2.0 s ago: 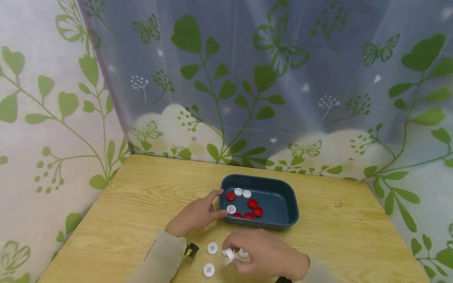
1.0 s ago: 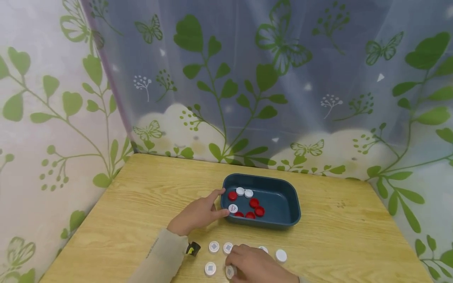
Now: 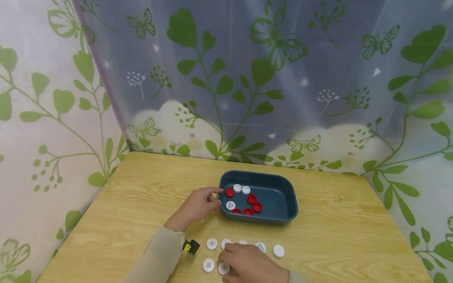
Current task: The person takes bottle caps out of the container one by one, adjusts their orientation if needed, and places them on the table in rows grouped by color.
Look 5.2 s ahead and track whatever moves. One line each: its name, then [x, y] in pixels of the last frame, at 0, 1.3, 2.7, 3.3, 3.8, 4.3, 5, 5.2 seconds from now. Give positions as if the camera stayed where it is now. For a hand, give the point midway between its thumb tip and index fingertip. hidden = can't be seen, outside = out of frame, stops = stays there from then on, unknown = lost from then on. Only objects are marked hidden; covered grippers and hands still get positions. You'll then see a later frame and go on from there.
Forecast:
white bottle cap with pink logo: [231, 205] [231, 205] hidden hidden hidden hidden [249, 189] [253, 216]
right hand: [222, 264] [235, 194] [233, 207] [234, 207] [231, 206] [230, 207] [246, 190] [251, 212]

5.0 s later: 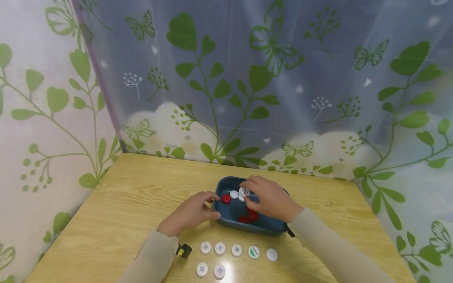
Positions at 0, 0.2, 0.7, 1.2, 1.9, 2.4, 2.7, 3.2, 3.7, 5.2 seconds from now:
white bottle cap with pink logo: [244, 192] [248, 219] [241, 274] stops
white bottle cap with green lettering: [241, 198] [241, 198] [241, 198] [241, 198] [241, 198] [241, 198] [241, 198] [238, 196] [240, 198] [255, 250]
right hand: [241, 193] [246, 215] [238, 268] [238, 268] [236, 267] [244, 200] [243, 185] [236, 194] [238, 194] [248, 247]

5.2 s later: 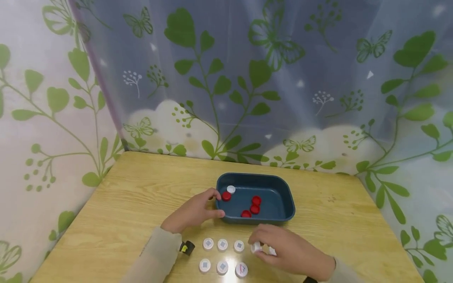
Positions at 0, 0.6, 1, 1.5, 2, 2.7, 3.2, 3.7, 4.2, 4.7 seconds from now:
white bottle cap with green lettering: [256, 247] [263, 275] [261, 274] stops
white bottle cap with green lettering: [231, 189] [231, 189] [231, 189] [231, 189] [231, 189] [231, 189] [236, 195] [241, 200] [246, 202] [266, 214]
right hand: [250, 243] [256, 268] [256, 269] [254, 269] [254, 267] [247, 187] [232, 194] [239, 197] [246, 198] [259, 211]

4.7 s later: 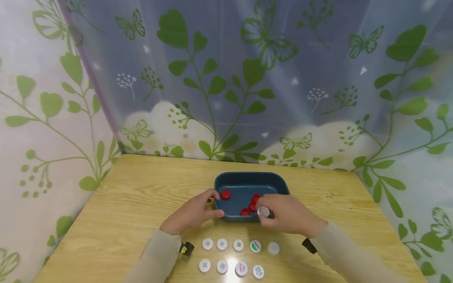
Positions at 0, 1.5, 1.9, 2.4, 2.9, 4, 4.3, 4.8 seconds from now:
white bottle cap with green lettering: [263, 212] [274, 269] [277, 270] [274, 272] [270, 267] [280, 274] [276, 272] [278, 269]
right hand: [256, 210] [265, 265] [268, 266] [267, 263] [268, 266] [272, 272] [270, 268] [272, 264]

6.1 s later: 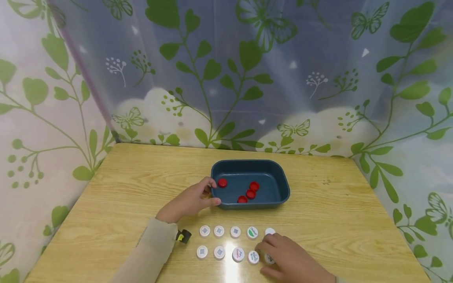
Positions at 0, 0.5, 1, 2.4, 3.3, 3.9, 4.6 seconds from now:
red bottle cap: [253, 186] [253, 186] [253, 186] [252, 191] [252, 191] [227, 232] [196, 278]
right hand: [256, 255] [254, 250] [264, 250] [253, 189] [252, 190] [224, 228] [195, 274]

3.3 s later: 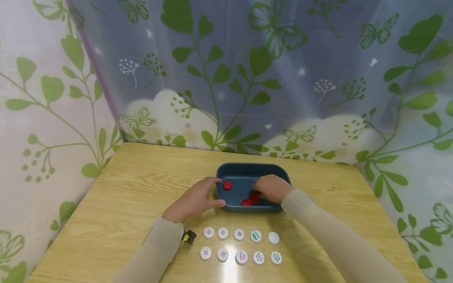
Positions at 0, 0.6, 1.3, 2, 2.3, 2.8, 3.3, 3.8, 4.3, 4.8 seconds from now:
red bottle cap: [256, 194] [232, 234] [200, 279] outside outside [203, 277] stops
right hand: [256, 193] [229, 229] [200, 275] [193, 282] [196, 282] [212, 234] [250, 190] [252, 199] stops

